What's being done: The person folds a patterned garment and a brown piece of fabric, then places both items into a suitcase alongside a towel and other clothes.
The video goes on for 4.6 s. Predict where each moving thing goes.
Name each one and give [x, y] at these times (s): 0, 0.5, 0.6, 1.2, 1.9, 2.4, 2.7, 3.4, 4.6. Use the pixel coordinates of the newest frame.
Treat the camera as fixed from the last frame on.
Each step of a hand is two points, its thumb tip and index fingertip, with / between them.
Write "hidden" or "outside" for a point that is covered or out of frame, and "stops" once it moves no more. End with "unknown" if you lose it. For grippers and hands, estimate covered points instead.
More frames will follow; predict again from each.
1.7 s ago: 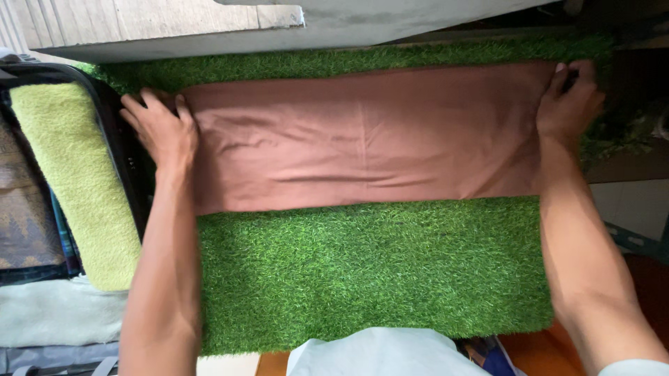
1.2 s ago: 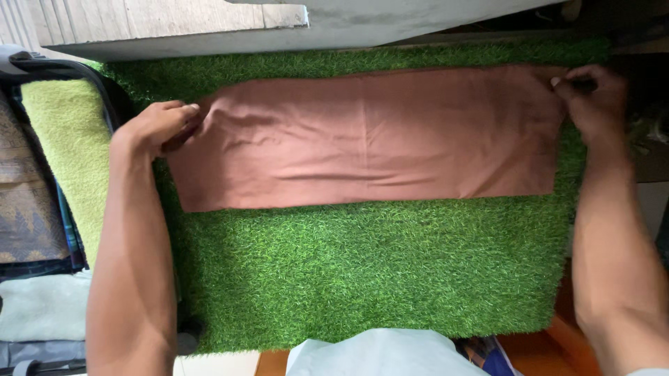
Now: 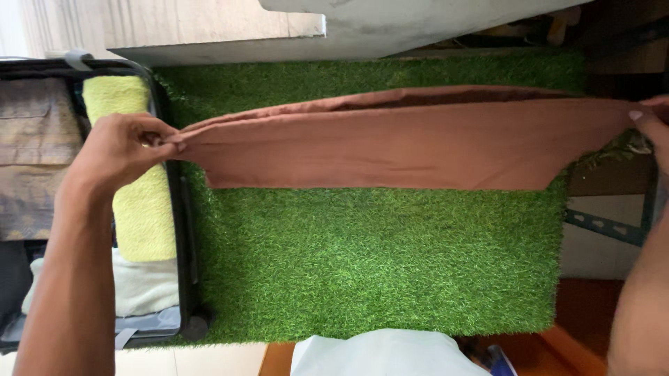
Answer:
brown piece of fabric: [389, 144] [400, 125] [401, 128] [405, 136] [411, 143] [390, 118] [402, 83] [372, 157] [373, 169]
left hand: [179, 151]/[177, 139] [182, 176]/[189, 153] [188, 178]/[189, 151] [225, 203]/[216, 201] [230, 219]/[229, 196] [157, 140]/[150, 135] [130, 136]/[126, 127] [236, 223]/[225, 209] [309, 166]/[302, 127]
right hand: [636, 118]/[637, 116] [644, 95]/[654, 80] [642, 95]/[651, 81] [630, 110]/[630, 105] [631, 114]/[631, 108] [633, 118]/[634, 115] [637, 146]/[640, 145] [525, 212]/[521, 204] [413, 195]/[421, 164]

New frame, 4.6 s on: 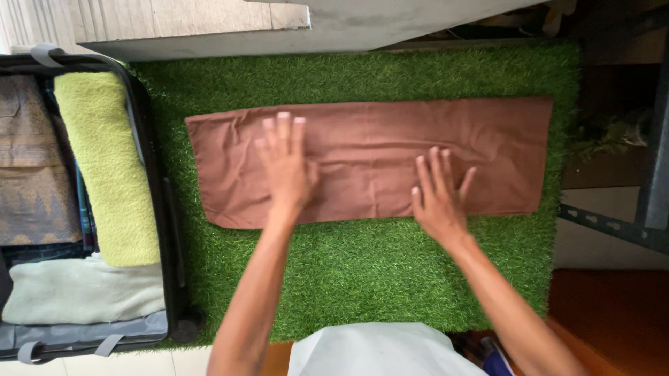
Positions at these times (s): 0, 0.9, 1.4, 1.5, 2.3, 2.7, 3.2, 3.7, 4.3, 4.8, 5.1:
left hand: [304, 159]/[296, 118] [393, 152]/[380, 105] [402, 171]/[424, 139] [426, 196]/[443, 164] [388, 142]/[395, 118] [407, 109]/[402, 105] [443, 116]/[447, 98] [453, 98]/[454, 96] [491, 103]/[491, 95] [524, 94]/[522, 85] [510, 127]/[522, 108]
right hand: [413, 188]/[422, 155] [431, 133]/[438, 100] [442, 117]/[451, 83] [439, 118]/[444, 87] [458, 148]/[465, 128] [438, 197]/[445, 169] [470, 167]/[472, 154] [434, 195]/[440, 166] [459, 198]/[471, 171] [485, 190]/[504, 165] [497, 183]/[520, 160]

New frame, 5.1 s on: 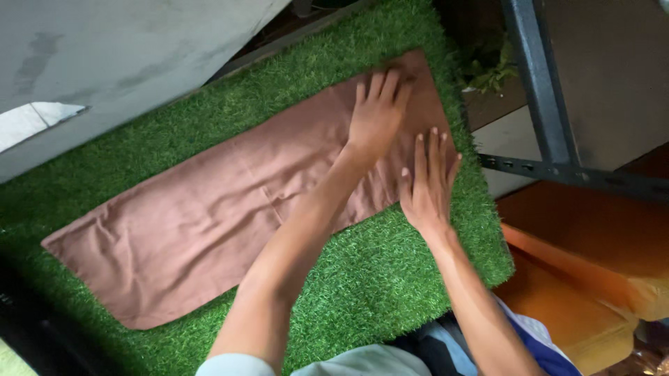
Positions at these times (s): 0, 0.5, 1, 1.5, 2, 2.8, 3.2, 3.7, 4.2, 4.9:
brown piece of fabric: [263, 190] [271, 195] [267, 190] [262, 194] [258, 196] [265, 190] [270, 188] [246, 200] [146, 259] [163, 259]
left hand: [400, 105]/[404, 81] [319, 128]/[308, 87] [227, 145]/[214, 143] [273, 231]/[250, 203] [203, 241]/[165, 216] [248, 279]/[266, 270] [300, 245]/[307, 242] [281, 261]/[287, 255] [126, 363]/[139, 342] [151, 360]/[155, 373]
right hand: [406, 171]/[420, 138] [402, 171]/[418, 137] [401, 172]/[415, 137] [329, 194]/[327, 159] [286, 238]/[279, 179] [249, 148]/[240, 124] [242, 141]/[245, 130] [211, 143]/[232, 142] [162, 114]/[183, 132] [311, 252]/[315, 255]

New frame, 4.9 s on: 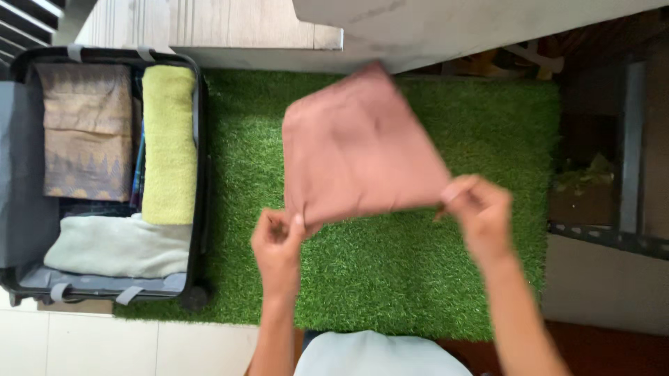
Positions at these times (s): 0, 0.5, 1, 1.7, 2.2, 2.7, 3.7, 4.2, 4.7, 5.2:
brown piece of fabric: [355, 151] [351, 192] [356, 201] [357, 197] [362, 196] [361, 190] [362, 196] stops
left hand: [298, 216]/[293, 227] [312, 261]/[302, 257] [308, 224]/[301, 217] [316, 147]/[312, 140] [321, 138]/[315, 140] [319, 131]/[312, 130] [343, 261]/[333, 218] [328, 221]/[326, 189] [357, 182]/[353, 151] [322, 214]/[328, 183]
right hand: [446, 194]/[444, 200] [403, 261]/[402, 267] [413, 237]/[410, 232] [403, 150]/[408, 151] [414, 152]/[417, 155] [412, 146]/[416, 148] [382, 252]/[395, 220] [381, 223]/[391, 193] [374, 180]/[382, 151] [392, 203]/[403, 176]

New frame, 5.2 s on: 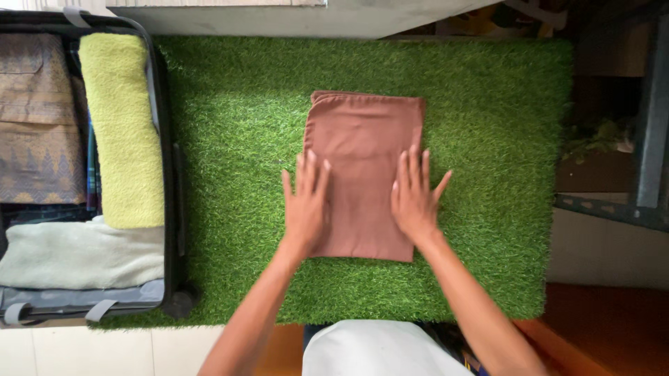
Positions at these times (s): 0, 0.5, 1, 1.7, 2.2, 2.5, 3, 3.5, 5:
brown piece of fabric: [364, 175] [361, 177] [363, 179] [362, 173] [364, 164] [363, 165] [363, 166] [362, 165] [365, 145]
left hand: [318, 197]/[322, 163] [326, 262]/[325, 221] [307, 257]/[324, 227] [317, 249]/[322, 238] [314, 215]/[311, 215] [318, 204]/[311, 205] [321, 213]/[330, 198] [352, 223]/[344, 192] [308, 174]/[304, 170]
right hand: [395, 181]/[406, 151] [387, 272]/[385, 235] [404, 260]/[393, 238] [406, 245]/[397, 238] [411, 216]/[409, 212] [410, 205]/[412, 204] [404, 204]/[406, 195] [366, 225]/[374, 192] [417, 169]/[417, 163]

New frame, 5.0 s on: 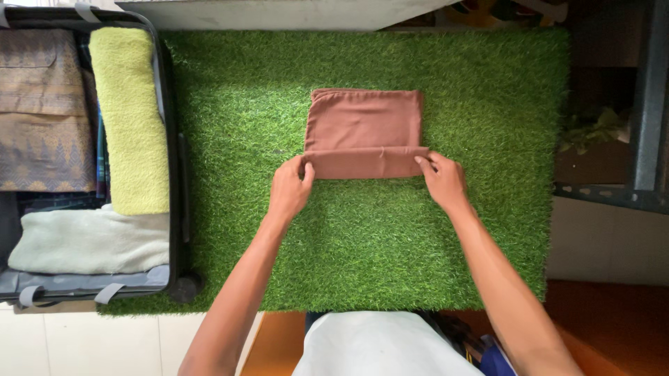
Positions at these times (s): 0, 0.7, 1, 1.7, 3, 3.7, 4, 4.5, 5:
brown piece of fabric: [365, 136] [365, 138] [367, 137] [368, 137] [374, 121] [372, 120] [363, 120] [374, 157] [341, 215]
left hand: [310, 164]/[306, 161] [313, 155]/[303, 152] [362, 179]/[366, 148] [321, 170]/[338, 142] [321, 110]/[312, 103] [371, 125]/[364, 94] [327, 118]/[319, 91] [333, 171]/[324, 156] [344, 195]/[342, 176]
right hand: [417, 159]/[416, 154] [408, 168]/[419, 163] [369, 179]/[365, 144] [409, 170]/[388, 150] [425, 120]/[430, 134] [381, 125]/[389, 97] [393, 131]/[402, 102] [382, 190]/[387, 174] [338, 253]/[341, 233]

